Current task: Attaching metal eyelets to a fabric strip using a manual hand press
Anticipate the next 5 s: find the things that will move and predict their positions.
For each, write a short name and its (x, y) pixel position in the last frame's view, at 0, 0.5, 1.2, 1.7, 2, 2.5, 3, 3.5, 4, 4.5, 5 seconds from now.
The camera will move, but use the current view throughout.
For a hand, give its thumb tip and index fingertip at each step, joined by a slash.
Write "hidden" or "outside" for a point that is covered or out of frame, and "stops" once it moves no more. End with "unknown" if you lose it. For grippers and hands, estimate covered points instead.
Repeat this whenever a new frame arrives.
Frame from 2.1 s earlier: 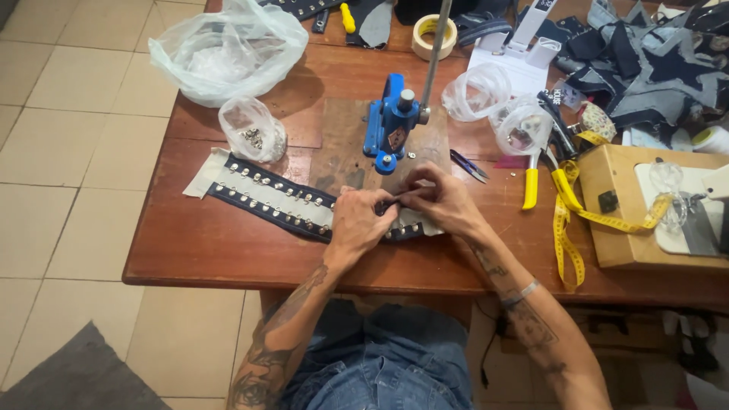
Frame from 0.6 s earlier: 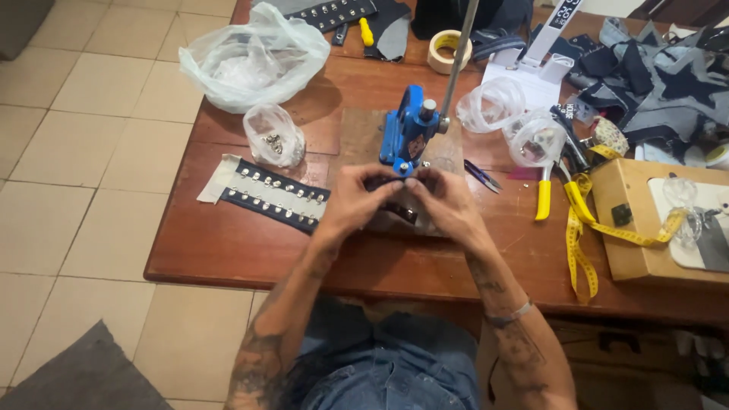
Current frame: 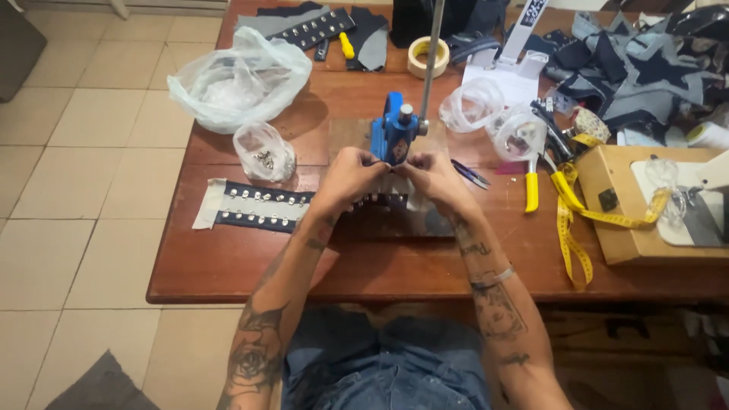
studded denim fabric strip: (310, 210) (294, 204) (303, 199) stops
small metal eyelet: hidden hidden hidden hidden hidden (244, 140) (369, 216) (404, 186) (390, 164) (392, 167) hidden
left hand: (385, 167)/(383, 174) (382, 173)/(374, 159) (389, 178)/(385, 163) (383, 179)/(386, 167) (393, 182)/(391, 169) (394, 179)/(392, 165) (389, 178)/(384, 163) (389, 176)/(386, 163) (389, 176)/(390, 160) (388, 179)/(389, 162) (390, 183)/(389, 167)
right hand: (394, 168)/(402, 180) (394, 171)/(402, 173) (398, 174)/(403, 171) (313, 146)/(330, 152) (253, 146)/(256, 150) (255, 148)/(247, 140) (367, 221)/(376, 204) (399, 189)/(406, 183) (394, 165)/(400, 162) (424, 175)/(429, 170) (505, 136)/(501, 134)

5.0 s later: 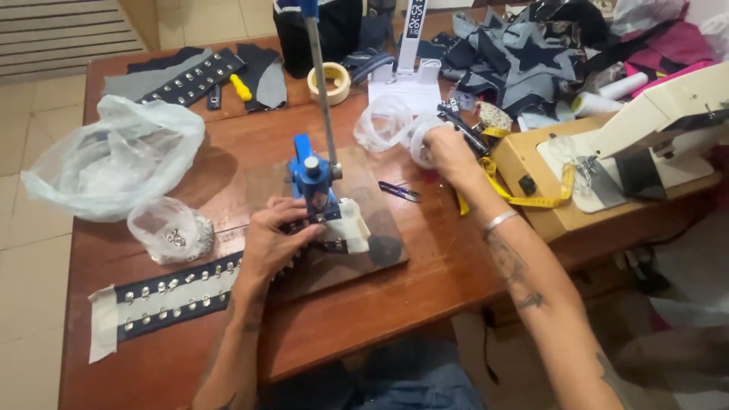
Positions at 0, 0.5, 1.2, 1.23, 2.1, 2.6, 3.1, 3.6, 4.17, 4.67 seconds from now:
hand press lever with blue grip: (319, 66) (319, 66) (319, 66) (319, 66) (319, 66) (319, 66) (319, 66) (319, 66) (319, 66) (310, 104)
right hand: (423, 146)/(418, 144) (431, 144)/(430, 141) (328, 208)/(333, 215) (327, 208)/(333, 215) (326, 209)/(337, 215) (319, 212)/(329, 217) (331, 206)/(340, 213) (305, 217)/(315, 224) (344, 186)/(342, 191) (301, 33)/(282, 24)

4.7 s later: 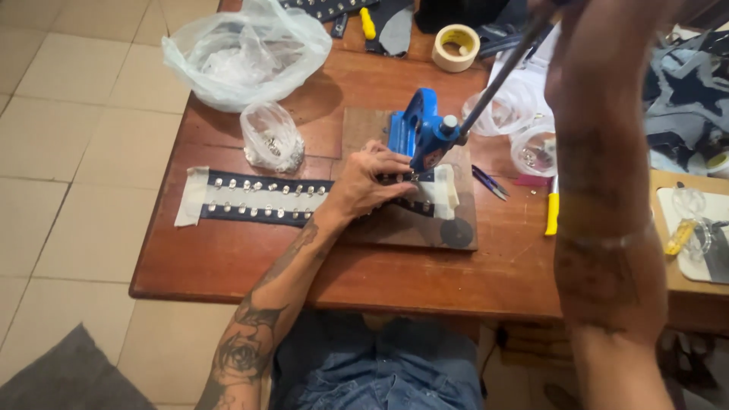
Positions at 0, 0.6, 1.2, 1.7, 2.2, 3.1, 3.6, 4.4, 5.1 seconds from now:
studded denim fabric strip: (317, 199) (313, 203) (315, 196) (317, 198) (321, 201) (316, 205) (323, 213) (319, 237) (303, 238)
hand press lever with blue grip: (518, 55) (518, 77) (483, 191) (473, 198) (483, 126) (496, 24) stops
left hand: (412, 185)/(413, 170) (409, 180)/(412, 170) (411, 180)/(412, 167) (411, 178)/(411, 168) (412, 181)/(415, 165) (408, 166)/(406, 167) (415, 199)/(409, 190) (396, 264)/(399, 259) (385, 255)/(385, 249)
right hand: outside outside (538, 276)/(487, 260) (496, 297)/(471, 273) unknown

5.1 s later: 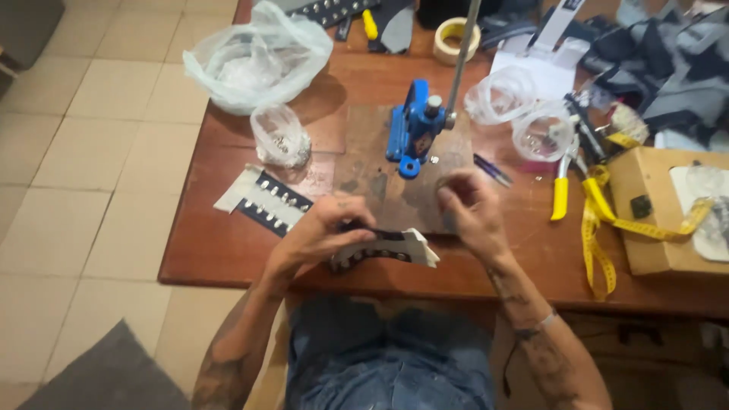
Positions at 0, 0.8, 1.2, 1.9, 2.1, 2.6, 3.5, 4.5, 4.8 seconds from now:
studded denim fabric strip: (303, 219) (314, 230) (327, 236) (326, 236) (328, 237) (327, 239) (329, 234) (321, 233) (320, 231)
left hand: (379, 234)/(380, 230) (384, 244)/(386, 234) (396, 249)/(403, 242) (396, 250)/(402, 243) (398, 251)/(401, 243) (403, 254)/(403, 247) (405, 248)/(407, 241) (410, 233)/(410, 222) (411, 234)/(413, 225)
right hand: (439, 190)/(437, 181) (405, 168)/(417, 158) (503, 109)/(493, 103) (495, 104)/(499, 108) (507, 105)/(501, 106) (506, 96)/(504, 100) (454, 161)/(453, 151) (425, 228)/(423, 219) (422, 227)/(418, 224)

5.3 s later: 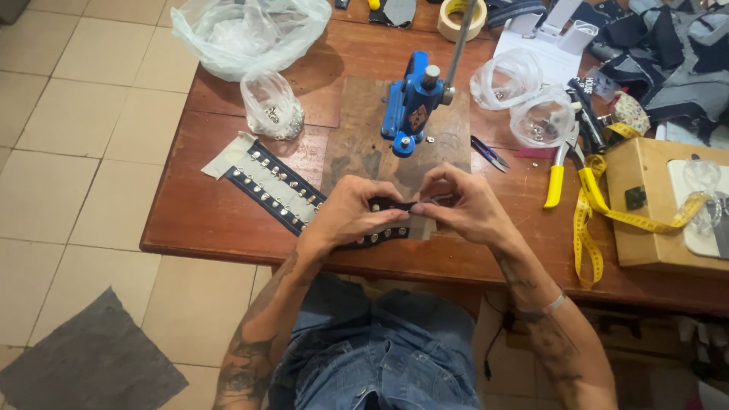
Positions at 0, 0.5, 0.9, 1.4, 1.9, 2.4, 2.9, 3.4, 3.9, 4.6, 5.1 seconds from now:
studded denim fabric strip: (310, 211) (310, 197) (307, 190) (300, 185) (307, 182) (302, 174) (309, 186) (307, 181) stops
small metal eyelet: hidden hidden hidden hidden hidden hidden hidden (260, 102) (333, 119) (424, 141) (414, 139)
left hand: (406, 217)/(407, 206) (405, 146)/(403, 141) (398, 136)/(400, 139) (399, 142)/(392, 143) (409, 147)/(407, 132) (397, 143)/(395, 131) (410, 149)/(406, 135) (410, 148)/(406, 133) (402, 141)/(398, 125) (404, 143)/(404, 130) (403, 148)/(407, 129)
right hand: (414, 210)/(421, 188) (409, 139)/(441, 129) (410, 135)/(440, 116) (406, 136)/(434, 116) (413, 135)/(434, 121) (408, 137)/(422, 128) (262, 96)/(265, 104) (258, 96)/(254, 86) (325, 139)/(324, 124) (423, 150)/(425, 141) (412, 144)/(421, 135)

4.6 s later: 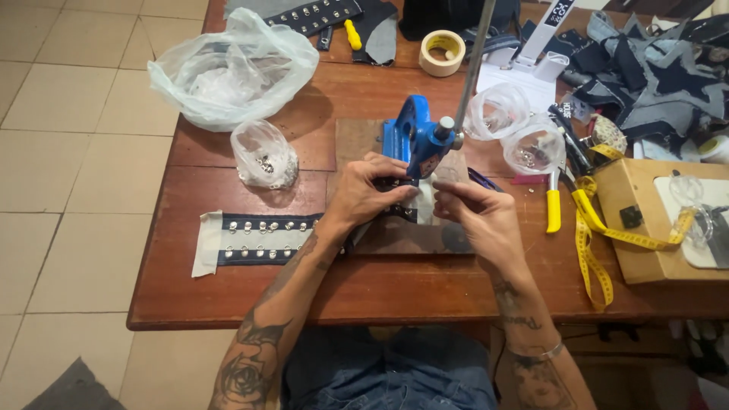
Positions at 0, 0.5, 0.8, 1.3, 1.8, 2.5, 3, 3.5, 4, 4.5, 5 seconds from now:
small metal eyelet: (434, 187) (421, 184) (416, 181) (415, 182) hidden hidden hidden hidden hidden hidden hidden
right hand: (434, 196)/(435, 186) (421, 189)/(428, 179) (420, 180)/(451, 172) (418, 187)/(445, 177) (537, 151)/(530, 148) (531, 152)/(537, 146) (503, 213)/(508, 204) (501, 217)/(500, 211) (438, 191)/(440, 191) (424, 185)/(433, 196) (424, 183)/(430, 188)

